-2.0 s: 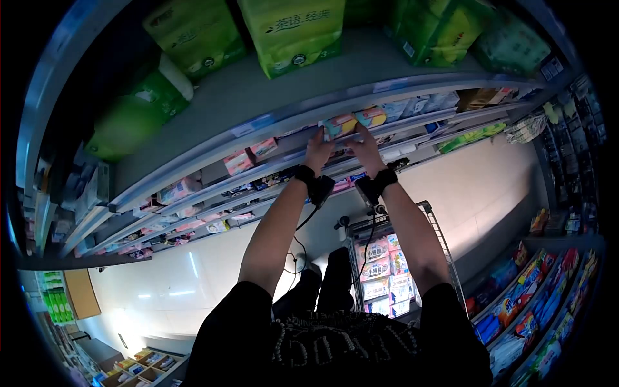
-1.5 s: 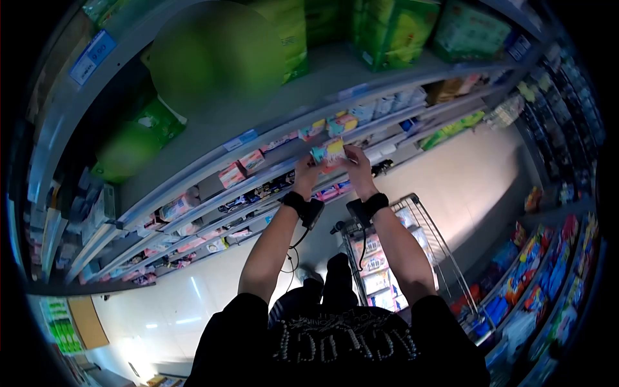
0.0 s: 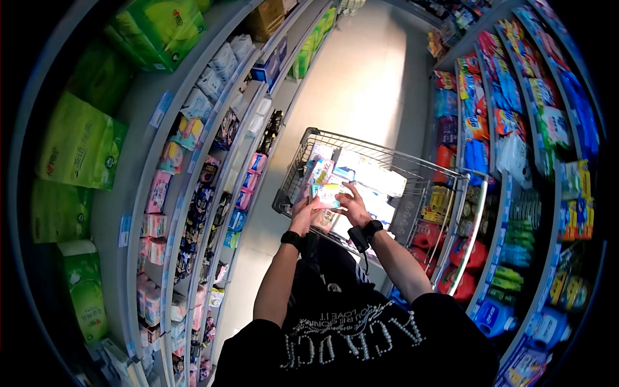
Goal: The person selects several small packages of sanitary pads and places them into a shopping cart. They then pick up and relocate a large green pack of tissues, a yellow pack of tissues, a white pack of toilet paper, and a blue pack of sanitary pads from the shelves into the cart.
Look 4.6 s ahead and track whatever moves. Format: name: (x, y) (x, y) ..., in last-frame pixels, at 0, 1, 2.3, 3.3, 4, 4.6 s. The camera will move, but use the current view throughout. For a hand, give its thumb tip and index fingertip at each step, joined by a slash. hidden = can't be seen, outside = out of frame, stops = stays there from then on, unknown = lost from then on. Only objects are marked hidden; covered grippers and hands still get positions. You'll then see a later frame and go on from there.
pink, yellow and teal pad pack: (328, 195) (332, 139) hidden hidden (338, 157) (338, 157)
pink, yellow and teal pad pack: (189, 132) (189, 132) (189, 132) (220, 158) (385, 208) (389, 210)
left hand: (317, 196)/(319, 192) (323, 147)/(321, 147) (175, 188)/(172, 183) (214, 169)/(210, 166) (374, 204)/(375, 202) (379, 205)/(381, 204)
right hand: (338, 195)/(342, 184) (341, 152)/(339, 145) (196, 159)/(190, 151) (224, 151)/(221, 143) (410, 209)/(404, 197) (410, 212)/(405, 201)

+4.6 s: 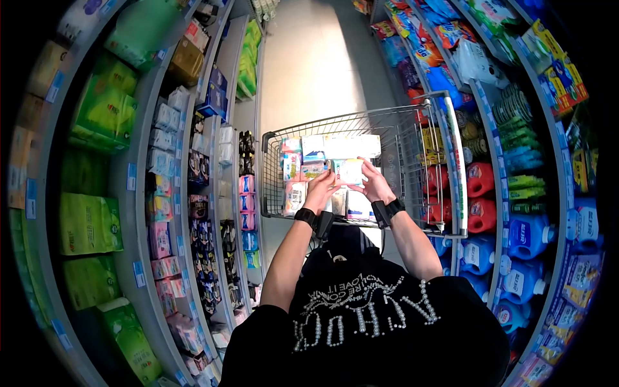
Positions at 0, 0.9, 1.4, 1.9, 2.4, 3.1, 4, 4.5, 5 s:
pink, yellow and teal pad pack: (349, 171) (293, 144) (278, 81) stops
white and pale blue soft pack: (166, 117) (166, 117) (166, 117) (166, 117) (166, 117) (166, 117) (174, 103) (258, 94) (337, 105)
left hand: (332, 171)/(336, 169) (284, 141)/(283, 141) (273, 133)/(272, 135) (269, 133)/(271, 135) (224, 162)/(227, 162) (185, 135)/(178, 131) (185, 109)/(174, 112) (251, 91)/(244, 98) (321, 102)/(327, 103)
right hand: (363, 163)/(358, 156) (295, 139)/(300, 135) (310, 125)/(312, 125) (328, 155)/(327, 158) (267, 141)/(267, 143) (185, 120)/(184, 109) (179, 95)/(172, 89) (265, 81)/(266, 80) (350, 99)/(350, 97)

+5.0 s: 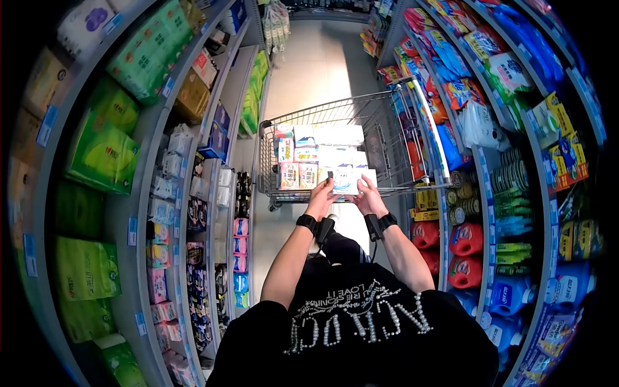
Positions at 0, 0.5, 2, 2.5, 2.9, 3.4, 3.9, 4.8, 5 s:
white and pale blue soft pack: (345, 181) (343, 184) (357, 156) (338, 153) hidden hidden hidden hidden hidden
white and pale blue soft pack: (180, 140) (180, 140) (180, 140) (180, 140) (180, 140) (180, 140) (182, 139) (296, 188) (308, 193)
left hand: (330, 178)/(336, 177) (331, 181)/(335, 180) (351, 155)/(351, 155) (280, 186)/(279, 185) (208, 212)/(208, 209) (187, 160)/(179, 155) (187, 162)/(178, 156) (287, 180)/(288, 180) (300, 183)/(299, 181)
right hand: (360, 178)/(358, 172) (355, 178)/(356, 174) (369, 158)/(363, 155) (335, 164)/(330, 159) (250, 181)/(248, 175) (182, 142)/(173, 129) (175, 134)/(176, 123) (303, 176)/(303, 175) (316, 184)/(318, 182)

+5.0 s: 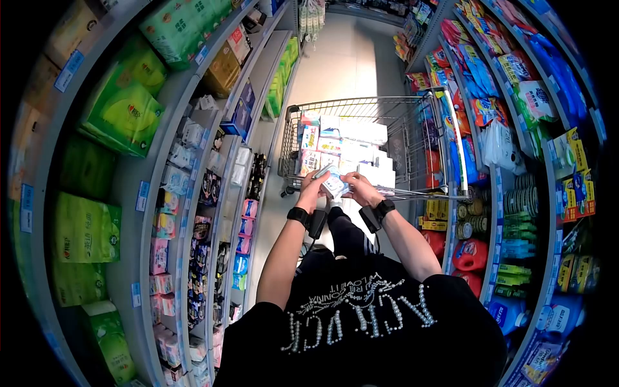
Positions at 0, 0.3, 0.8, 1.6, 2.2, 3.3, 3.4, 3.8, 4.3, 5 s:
white and pale blue soft pack: (333, 183) (342, 182) (359, 179) (372, 164) (373, 145) (371, 147) (364, 147) stops
left hand: (327, 171)/(324, 169) (340, 182)/(332, 172) (346, 173)/(349, 172) (359, 160)/(362, 161) (363, 144)/(362, 149) (355, 161)/(354, 161) (349, 161)/(347, 162) (292, 181)/(291, 179) (195, 175)/(182, 167) (194, 174)/(182, 162)
right hand: (343, 174)/(344, 174) (349, 185)/(350, 171) (374, 179)/(369, 175) (385, 168)/(381, 166) (378, 148)/(378, 150) (374, 156)/(376, 152) (375, 159)/(378, 156) (340, 157)/(338, 155) (199, 159)/(191, 139) (173, 158)/(171, 137)

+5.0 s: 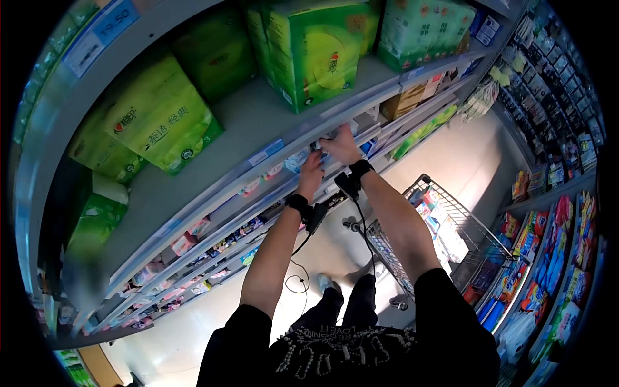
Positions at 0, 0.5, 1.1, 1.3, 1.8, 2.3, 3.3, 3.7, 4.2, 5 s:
light blue lidded soft pack: (324, 142) (364, 196) (414, 260) (426, 258) (452, 267) (478, 271) (464, 262) (453, 265) (451, 264) hidden
left hand: (324, 170)/(321, 147) (355, 215)/(347, 179) (431, 257)/(422, 244) (436, 250)/(431, 247) (460, 258)/(453, 257) (477, 268)/(476, 261) (464, 261)/(463, 255) (454, 266)/(451, 260) (450, 255)/(448, 253) (316, 188)/(309, 180)
right hand: (320, 138)/(333, 116) (378, 192)/(375, 180) (436, 260)/(426, 250) (443, 260)/(433, 251) (469, 278)/(456, 270) (490, 280)/(487, 273) (470, 261)/(468, 260) (457, 267)/(460, 265) (456, 270)/(455, 264) (372, 172)/(369, 163)

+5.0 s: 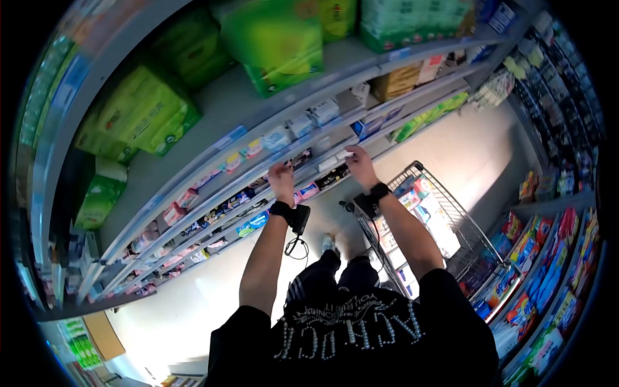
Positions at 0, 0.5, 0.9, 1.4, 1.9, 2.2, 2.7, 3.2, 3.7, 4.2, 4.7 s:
light blue lidded soft pack: (301, 124) (276, 140) (291, 139) (408, 199) (484, 261) (492, 275) (495, 279) (461, 273) (443, 261) (435, 250) (434, 250)
left hand: (290, 168)/(284, 160) (276, 147)/(263, 132) (298, 155)/(288, 145) (407, 198)/(401, 191) (487, 259)/(488, 253) (494, 270)/(494, 268) (496, 271)/(494, 272) (460, 269)/(459, 260) (442, 265)/(440, 254) (436, 253)/(433, 247) (422, 252)/(418, 249)
right hand: (348, 156)/(346, 146) (286, 133)/(284, 120) (300, 144)/(307, 126) (419, 206)/(420, 202) (493, 272)/(493, 268) (498, 287)/(498, 285) (501, 290)/(500, 288) (467, 275)/(467, 267) (441, 261)/(445, 257) (431, 252)/(433, 250) (441, 253)/(443, 252)

